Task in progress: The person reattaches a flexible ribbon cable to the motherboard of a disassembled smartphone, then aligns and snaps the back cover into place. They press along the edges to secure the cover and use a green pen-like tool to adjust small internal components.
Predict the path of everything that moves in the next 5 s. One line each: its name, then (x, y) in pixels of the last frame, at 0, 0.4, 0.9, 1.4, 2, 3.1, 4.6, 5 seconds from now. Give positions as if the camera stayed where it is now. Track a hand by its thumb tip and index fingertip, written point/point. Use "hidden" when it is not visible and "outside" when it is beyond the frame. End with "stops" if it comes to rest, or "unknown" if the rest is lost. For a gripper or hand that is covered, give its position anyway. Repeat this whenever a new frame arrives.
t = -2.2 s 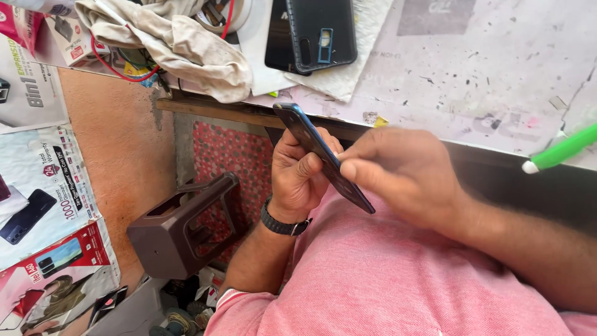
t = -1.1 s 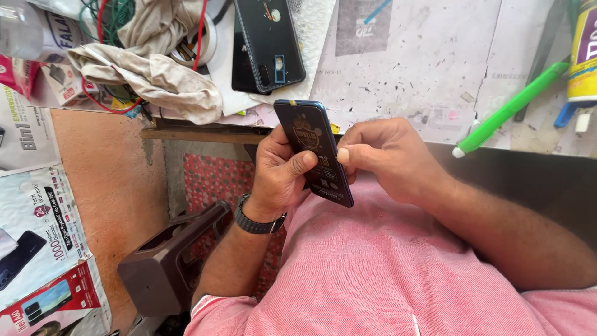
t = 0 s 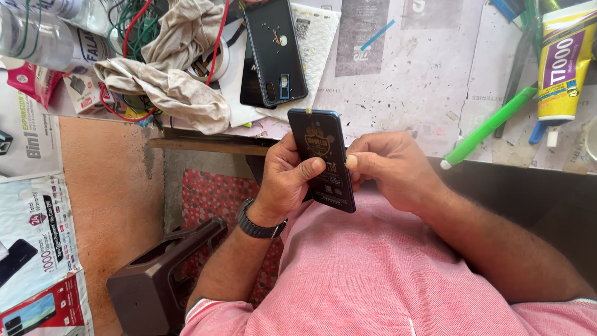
blue smartphone without back cover: (322, 160) (323, 158) (324, 157) (325, 157) (328, 154) (357, 116) (372, 76) (415, 82)
left hand: (319, 161)/(322, 139) (322, 161)/(323, 139) (325, 160)/(327, 138) (326, 161)/(329, 137) (329, 159)/(330, 136) (343, 115)/(355, 98) (369, 86)/(384, 71) (412, 82)/(408, 70)
right hand: (351, 160)/(349, 167) (353, 158)/(352, 166) (355, 160)/(353, 166) (357, 160)/(355, 166) (361, 158)/(359, 164) (387, 138)/(383, 125) (488, 133)/(502, 120) (494, 120)/(504, 112)

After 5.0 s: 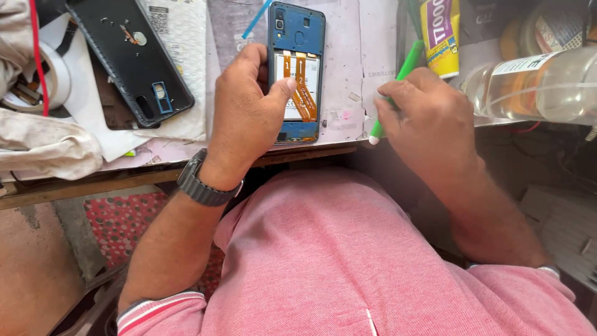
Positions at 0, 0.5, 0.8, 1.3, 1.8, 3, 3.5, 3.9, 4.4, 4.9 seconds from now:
blue smartphone without back cover: (296, 75) (302, 76) (279, 79) (288, 64) (288, 64) (288, 64) (288, 64) (288, 64) (282, 83) (301, 95)
fingerprint sensor with ribbon cable: (136, 37) (136, 37) (136, 37) (136, 37) (136, 37) (153, 44) (113, 33) (208, 55) (313, 61) (330, 77)
left hand: (291, 78)/(282, 65) (294, 90)/(259, 42) (263, 91)/(241, 78) (99, 138)/(64, 125) (132, 171)/(101, 160) (151, 99)/(133, 86) (131, 51)/(134, 47) (208, 55)/(213, 61) (263, 73)/(240, 43) (295, 72)/(285, 82)
right hand: (377, 100)/(383, 91) (335, 68)/(342, 50) (221, 40)/(215, 23) (292, 22)/(293, 14) (396, 40)/(406, 30) (171, 45)/(165, 35) (139, 35)/(146, 28) (227, 71)/(219, 52) (323, 57)/(319, 51) (338, 78)/(335, 74)

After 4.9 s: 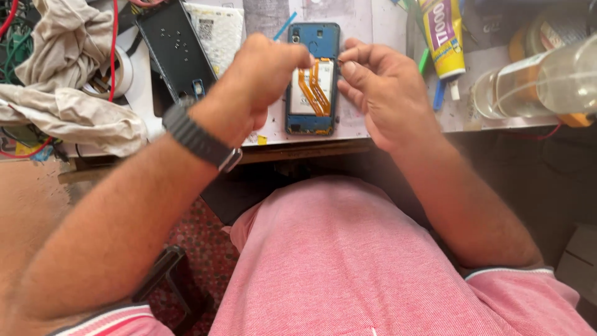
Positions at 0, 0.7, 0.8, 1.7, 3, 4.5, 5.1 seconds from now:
blue smartphone without back cover: (312, 79) (316, 87) (316, 93) (289, 89) (298, 83) (300, 87) (301, 89)
fingerprint sensor with ribbon cable: (340, 62) (348, 76) (338, 70) (290, 89) (299, 122) (285, 119) (289, 125)
left hand: (307, 56)/(300, 69) (308, 61)/(301, 52) (301, 72)/(297, 43) (266, 86)/(269, 73) (262, 106)/(272, 75) (264, 107)/(274, 89) (271, 108)/(275, 90)
right hand: (349, 65)/(347, 61) (354, 73)/(351, 71) (347, 73)/(342, 66) (289, 79)/(283, 73) (294, 104)/(303, 89) (284, 112)/(277, 96) (288, 118)/(281, 98)

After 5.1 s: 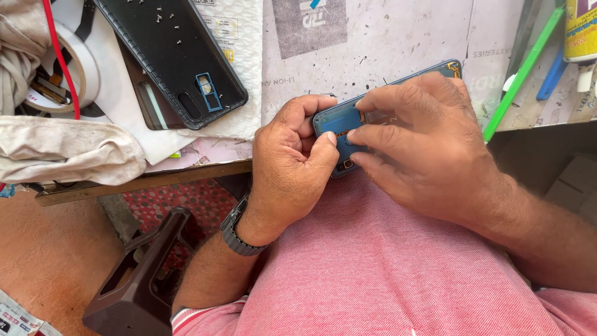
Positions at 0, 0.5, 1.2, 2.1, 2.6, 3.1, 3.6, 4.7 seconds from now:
blue smartphone without back cover: (385, 119) (381, 131) (383, 134) (400, 80) (406, 52) (407, 36) (412, 17) (412, 17)
fingerprint sensor with ribbon cable: (343, 135) (347, 142) (349, 144) outside stops
green pen-like pry tool: (524, 74) (524, 74) (524, 74) (524, 74) (524, 74) (524, 74) outside hidden
yellow T7000 glue tube: (582, 26) (582, 26) (582, 26) (582, 26) (582, 26) (582, 26) (582, 26) outside
left hand: (330, 133)/(333, 102) (330, 137)/(329, 100) (326, 139)/(327, 96) (328, 76)/(311, 1) (408, 165)/(419, 101) (402, 140)/(416, 94) (519, 129)/(545, 76) (500, 16)/outside
right hand: (362, 157)/(357, 138) (361, 177)/(353, 130) (366, 179)/(356, 127) (444, 79)/(427, 69) (432, 55)/(458, 20) outside (579, 69)/outside outside

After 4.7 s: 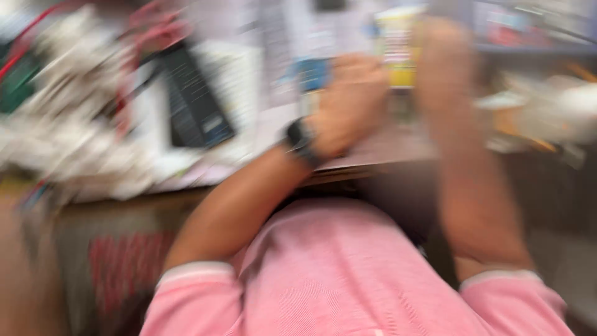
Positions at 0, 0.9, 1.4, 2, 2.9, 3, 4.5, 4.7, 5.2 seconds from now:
blue smartphone without back cover: (315, 89) (315, 89) (315, 89) (315, 89) (315, 89) (315, 89) (320, 104) stops
lime green precision screwdriver: hidden (191, 73) (215, 65) (304, 80) (353, 86) (355, 81) (371, 48) (370, 49) (362, 42)
yellow T7000 glue tube: (399, 49) (384, 42) stops
left hand: (376, 91)/(379, 83) (170, 133)/(158, 122) (194, 111)/(179, 97) (258, 111)/(246, 110) (297, 109)/(288, 106) (300, 106)/(292, 104) (331, 137)/(324, 100) (331, 137)/(324, 100) (331, 145)/(324, 98)
right hand: (395, 37)/(396, 33) (186, 77)/(189, 54) (210, 70)/(218, 41) (308, 81)/(328, 51) (354, 87)/(389, 53) (355, 84)/(390, 52) (369, 52)/(393, 27) (369, 53)/(391, 29) (350, 56)/(366, 23)

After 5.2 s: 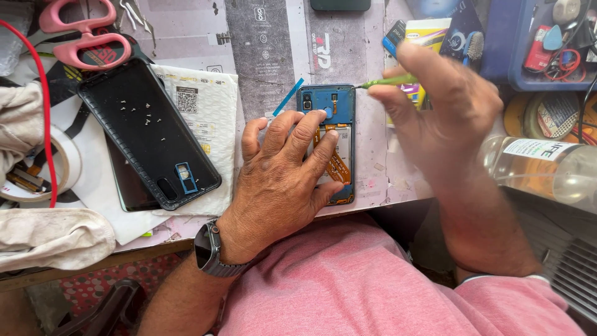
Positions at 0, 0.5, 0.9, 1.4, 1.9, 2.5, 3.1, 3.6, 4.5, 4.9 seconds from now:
blue smartphone without back cover: (327, 145) (329, 138) (330, 140) (329, 140) (328, 140) (328, 139) (323, 146) (321, 157) stops
lime green precision screwdriver: (396, 80) (394, 71) (399, 76) (398, 76) (393, 78) (386, 71) (368, 81) (152, 120) (267, 161) (369, 180)
left hand: (338, 191)/(333, 137) (338, 217)/(334, 134) (336, 214)/(336, 136) (335, 214)/(335, 137) (332, 214)/(334, 137) (334, 211)/(334, 134) (330, 211)/(327, 143) (300, 243)/(284, 242) (242, 166)/(227, 167) (293, 173)/(282, 179)
right hand: (374, 91)/(409, 61) (378, 67)/(404, 40) (381, 67)/(396, 43) (371, 78)/(390, 40) (372, 71)/(385, 42) (367, 74)/(383, 45) (361, 81)/(375, 49) (152, 116)/(125, 92) (261, 160)/(252, 133) (354, 171)/(380, 142)

